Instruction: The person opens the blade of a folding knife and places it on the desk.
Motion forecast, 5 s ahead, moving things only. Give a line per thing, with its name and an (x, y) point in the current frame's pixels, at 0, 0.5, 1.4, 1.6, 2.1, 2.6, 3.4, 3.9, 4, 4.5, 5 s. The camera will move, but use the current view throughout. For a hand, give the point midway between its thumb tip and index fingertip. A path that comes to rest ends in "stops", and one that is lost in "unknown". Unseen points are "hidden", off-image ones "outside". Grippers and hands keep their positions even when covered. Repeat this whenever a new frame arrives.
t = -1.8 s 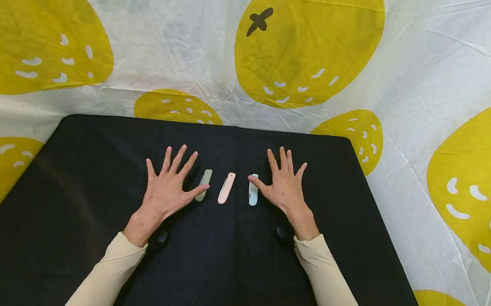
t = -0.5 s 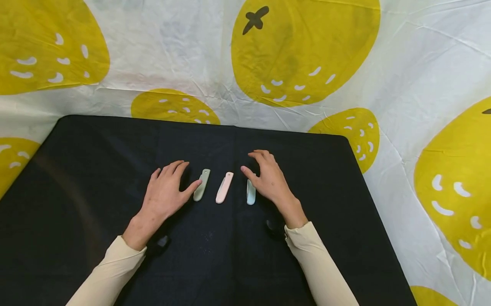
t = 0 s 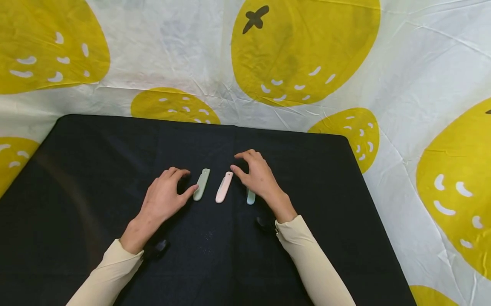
pale green folding knife: (202, 184) (202, 184) (202, 184) (202, 184) (200, 184) (201, 176) (200, 171) (195, 170) (195, 171) (196, 173) (199, 176)
left hand: (196, 181) (196, 187) (197, 194) (197, 195) (198, 194) (195, 186) (194, 173) (190, 161) (190, 161) (193, 161) (196, 163)
right hand: (237, 163) (227, 164) (213, 170) (212, 171) (211, 172) (217, 165) (221, 168) (211, 178) (210, 179) (206, 177) (203, 172)

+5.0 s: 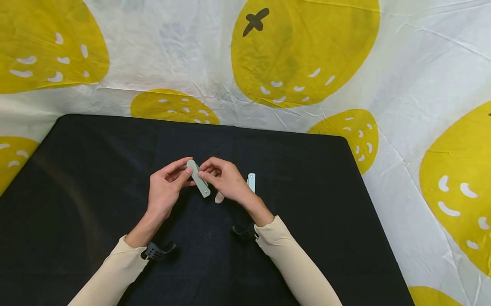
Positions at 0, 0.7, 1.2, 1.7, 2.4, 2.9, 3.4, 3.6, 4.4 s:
pale green folding knife: (199, 178) (198, 179) (200, 181) (202, 186) (205, 178) (206, 176) (206, 172) (206, 172) (206, 165)
left hand: (196, 164) (194, 166) (194, 167) (201, 182) (192, 182) stops
right hand: (203, 174) (209, 171) (208, 170) (211, 174) (223, 160) (227, 159) (229, 157) (229, 157) (230, 153)

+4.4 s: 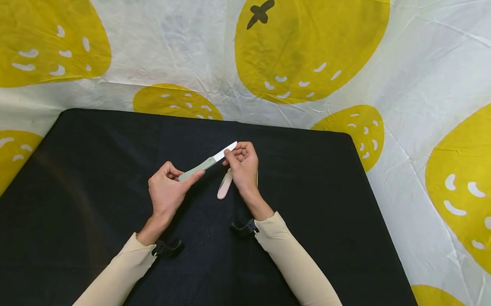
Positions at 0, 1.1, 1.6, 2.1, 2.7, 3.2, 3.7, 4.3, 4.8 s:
pale green folding knife: (209, 162) (203, 164) (195, 170) (192, 173) (191, 176) (191, 175) stops
left hand: (195, 175) (192, 184) (187, 190) (185, 194) (185, 196) (185, 197) (193, 187) (211, 184) (221, 189)
right hand: (233, 150) (218, 141) (210, 148) (205, 150) (203, 153) (203, 153) (215, 150) (237, 157) (243, 165)

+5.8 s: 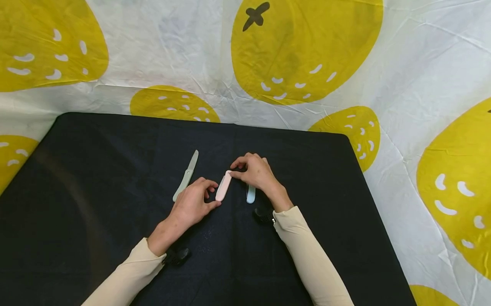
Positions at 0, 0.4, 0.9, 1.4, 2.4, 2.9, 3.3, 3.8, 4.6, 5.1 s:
pink folding knife: (223, 186) (222, 180) (219, 173) (212, 171) (207, 177) (206, 179) (206, 175) (209, 176) (212, 175) (212, 171)
left hand: (223, 197) (220, 193) (213, 181) (207, 169) (203, 164) (204, 164) (200, 163) (204, 164) (200, 173) (197, 175)
right hand: (235, 172) (237, 168) (236, 163) (230, 170) (212, 171) (212, 170) (220, 164) (220, 163) (228, 156) (231, 152)

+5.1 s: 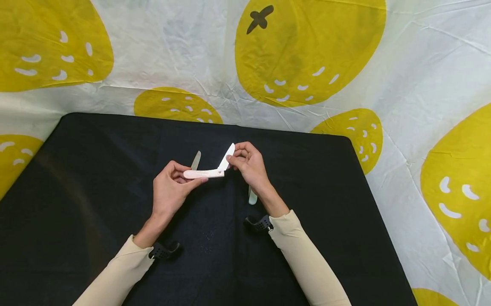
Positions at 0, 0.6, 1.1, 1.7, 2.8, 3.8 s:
left hand: (201, 176) (203, 176) (202, 176) (203, 179) (208, 191) (212, 199)
right hand: (234, 154) (239, 151) (239, 151) (235, 149) (227, 147) (223, 157)

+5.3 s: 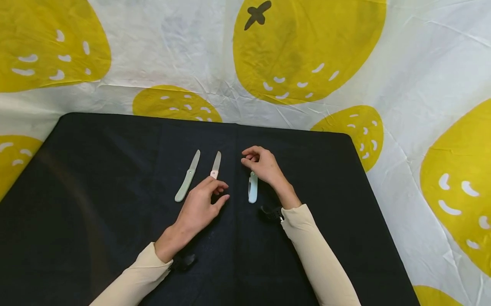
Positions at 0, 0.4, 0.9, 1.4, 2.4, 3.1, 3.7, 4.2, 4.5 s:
light blue folding knife: (253, 188) (253, 188) (253, 188) (251, 187) (246, 177) (230, 165) (227, 169) (228, 177) (230, 180)
left hand: (232, 194) (240, 196) (247, 196) (253, 199) (244, 188) (230, 164) (232, 162) (233, 166) (234, 168)
right hand: (247, 157) (258, 162) (258, 172) (259, 176) (264, 167) (250, 172) (238, 174) stops

